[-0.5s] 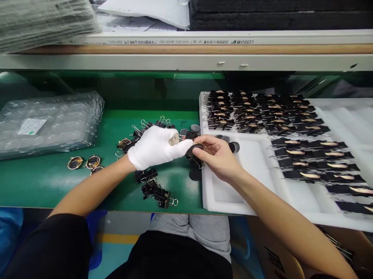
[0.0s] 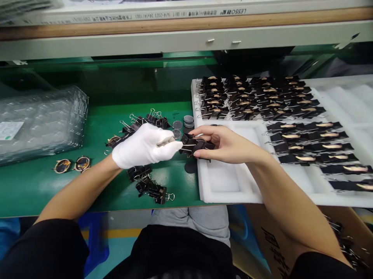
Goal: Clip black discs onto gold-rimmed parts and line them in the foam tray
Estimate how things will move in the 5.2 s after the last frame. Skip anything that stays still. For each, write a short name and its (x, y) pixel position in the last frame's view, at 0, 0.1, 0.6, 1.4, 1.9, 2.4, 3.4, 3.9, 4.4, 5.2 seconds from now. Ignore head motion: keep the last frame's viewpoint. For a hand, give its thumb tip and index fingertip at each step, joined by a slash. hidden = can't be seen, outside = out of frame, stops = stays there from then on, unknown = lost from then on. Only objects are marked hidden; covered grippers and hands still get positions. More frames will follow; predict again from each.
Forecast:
gold-rimmed part with black disc and binder clip: (202, 145) (202, 144) (192, 134) (194, 135) (200, 141) (231, 164) (310, 169) stops
black binder clip: (188, 144) (188, 145) (180, 134) (183, 135) (187, 140) (210, 164) (294, 169) stops
gold-rimmed round part: (82, 164) (82, 164) (82, 164) (82, 164) (82, 164) (82, 164) (82, 164) (82, 164) (89, 166) (189, 140)
black disc: (191, 167) (191, 167) (191, 167) (191, 167) (191, 167) (191, 167) (191, 167) (191, 167) (184, 163) (189, 141)
left hand: (177, 143)/(159, 151) (177, 144)/(162, 152) (184, 124)/(169, 142) (187, 127)/(176, 150) (180, 138)/(189, 133) (220, 173)/(224, 161) (204, 135)/(194, 126) (93, 183)/(87, 155) (106, 176)/(94, 158) (197, 145)/(181, 134)
right hand: (194, 155)/(187, 139) (193, 156)/(186, 141) (205, 118)/(202, 140) (211, 110)/(212, 136) (223, 114)/(198, 129) (241, 174)/(235, 161) (277, 192)/(275, 187) (199, 175)/(193, 168) (180, 164)/(177, 161) (190, 134)/(191, 129)

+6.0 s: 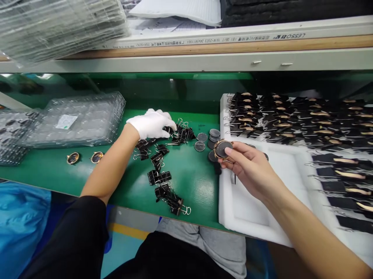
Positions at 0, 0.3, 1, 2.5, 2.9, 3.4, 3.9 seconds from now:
gold-rimmed round part: (223, 150) (223, 151) (218, 159) (229, 155) (228, 156) (218, 160) (228, 154)
black disc: (224, 150) (224, 150) (217, 160) (227, 156) (227, 156) (219, 163) (229, 155)
black binder clip: (170, 129) (167, 120) (215, 146) (231, 144) (236, 145) (230, 157) (243, 147)
black binder clip: hidden hidden hidden hidden (186, 132) (216, 150) (212, 141)
left hand: (168, 133)/(174, 130) (174, 124)/(172, 123) (218, 146)/(191, 147) unknown
right hand: (223, 147)/(221, 150) (223, 150)/(217, 150) (220, 159)/(216, 155) (230, 156)/(223, 149) (229, 155)/(222, 145) (219, 166)/(219, 156) (230, 152)/(231, 146)

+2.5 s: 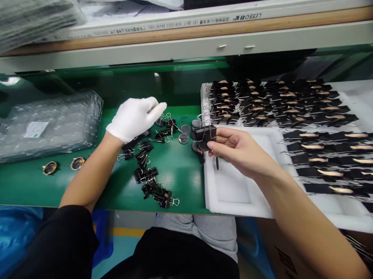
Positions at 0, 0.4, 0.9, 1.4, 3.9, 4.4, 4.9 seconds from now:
gold-rimmed round part: (205, 143) (203, 146) (192, 151) (200, 144) outside (356, 209) (356, 209)
black disc: (205, 145) (204, 145) (196, 153) (205, 145) hidden hidden hidden
black binder clip: (206, 133) (210, 133) (205, 145) (216, 135) hidden hidden hidden
black binder clip: hidden (167, 127) (190, 141) (180, 133) (346, 212) (328, 205) (328, 205)
right hand: (204, 144)/(200, 138) (203, 144)/(199, 135) (196, 156)/(196, 146) (205, 141)/(207, 135) outside/(350, 202) (349, 204)/(334, 189) (241, 159)/(225, 161)

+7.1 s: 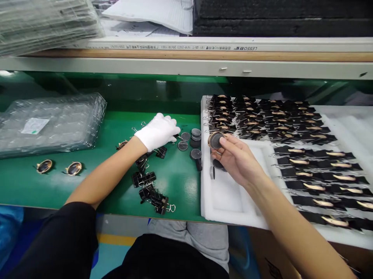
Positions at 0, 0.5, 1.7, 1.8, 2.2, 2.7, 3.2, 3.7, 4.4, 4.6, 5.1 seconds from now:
gold-rimmed round part: (217, 140) (214, 149) (223, 140) (223, 140) (222, 143) (246, 132) (209, 156) (213, 154) (222, 155) (223, 157) (224, 159)
black disc: (217, 140) (214, 150) (223, 140) (223, 140) (222, 143) (248, 134) (209, 157) (213, 155) (222, 155) (223, 157) (224, 159)
black binder clip: (174, 133) (200, 142) (209, 141) (209, 141) (212, 144) (238, 143) (204, 164) (205, 161) (233, 157) (236, 158) (236, 160)
black binder clip: hidden hidden hidden hidden hidden (161, 152) (200, 146) (205, 140) (209, 153) (210, 155) (212, 157)
left hand: (172, 138)/(170, 133) (208, 142)/(193, 154) (203, 146)/(183, 153) (203, 147)/(183, 152) (205, 149)/(182, 153) (168, 147)/(149, 145) (202, 144)/(182, 151) (204, 146)/(184, 148) (199, 151)/(180, 154) (200, 153)/(181, 157) (203, 157)/(186, 159)
right hand: (218, 138)/(216, 139) (216, 147)/(210, 147) (226, 138)/(224, 136) (226, 138)/(224, 136) (222, 141)/(219, 140) (248, 124)/(242, 132) (206, 155)/(202, 151) (212, 152)/(208, 147) (214, 161)/(220, 163) (216, 164)/(221, 164) (217, 166)/(220, 166)

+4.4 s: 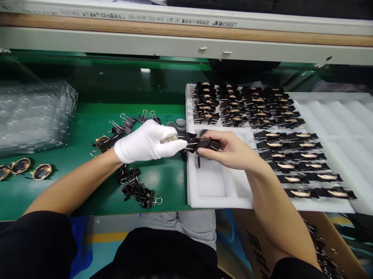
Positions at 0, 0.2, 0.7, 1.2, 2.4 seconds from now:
gold-rimmed round part: (204, 144) (205, 147) (206, 148) (198, 139) (223, 154)
black disc: (204, 144) (205, 147) (206, 148) (198, 139) hidden
black binder clip: (214, 145) (217, 146) (218, 149) (210, 140) (240, 153)
black binder clip: (191, 143) (192, 145) (195, 147) (186, 138) (210, 158)
left hand: (181, 142)/(161, 146) (183, 144)/(163, 149) (186, 148)/(169, 152) (189, 130)/(176, 144) (191, 161)/(198, 138)
right hand: (197, 150)/(203, 153) (199, 154)/(204, 153) (200, 156)/(203, 156) (197, 160)/(206, 112) (228, 155)/(223, 151)

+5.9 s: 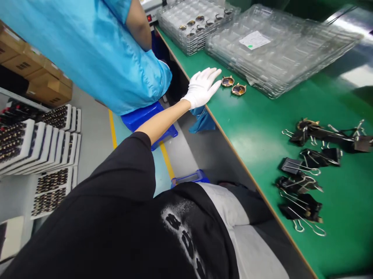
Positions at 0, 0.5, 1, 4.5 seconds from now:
left hand: (218, 84)/(219, 74) (218, 101)/(204, 91) (180, 129)/(179, 124) unknown

